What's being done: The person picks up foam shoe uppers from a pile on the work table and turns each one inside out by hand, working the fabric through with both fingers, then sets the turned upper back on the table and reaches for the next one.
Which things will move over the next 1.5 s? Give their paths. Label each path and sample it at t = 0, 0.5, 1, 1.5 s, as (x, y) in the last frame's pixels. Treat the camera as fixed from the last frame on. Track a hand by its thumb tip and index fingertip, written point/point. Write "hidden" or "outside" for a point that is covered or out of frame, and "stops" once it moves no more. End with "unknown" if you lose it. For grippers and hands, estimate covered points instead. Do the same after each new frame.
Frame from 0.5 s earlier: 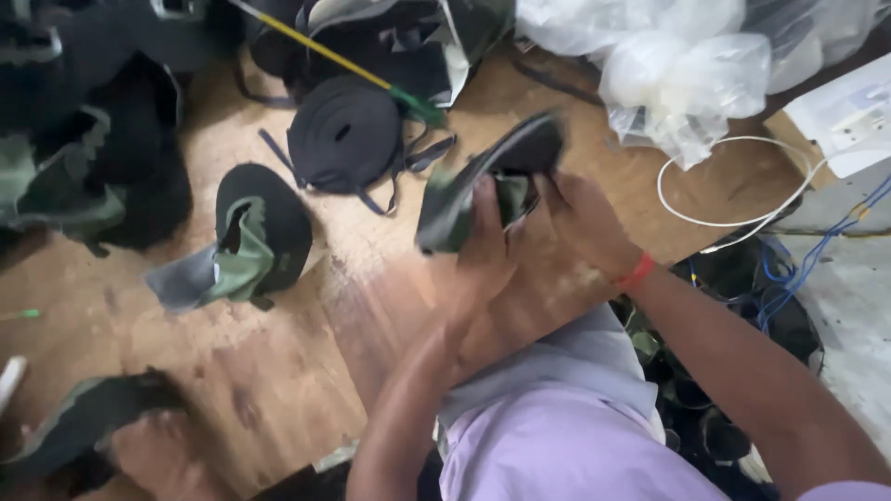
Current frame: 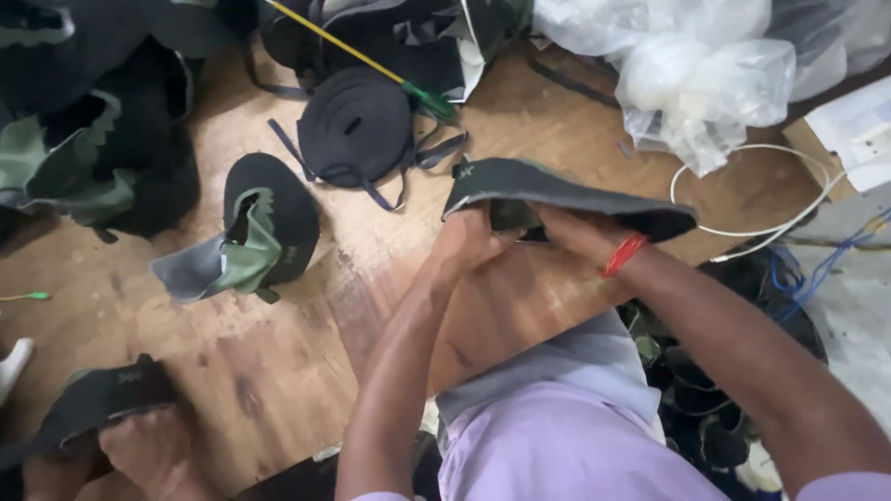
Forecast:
left hand: (518, 232)/(502, 185) (488, 210)/(487, 188) (495, 214)/(497, 198) (501, 241)/(506, 230)

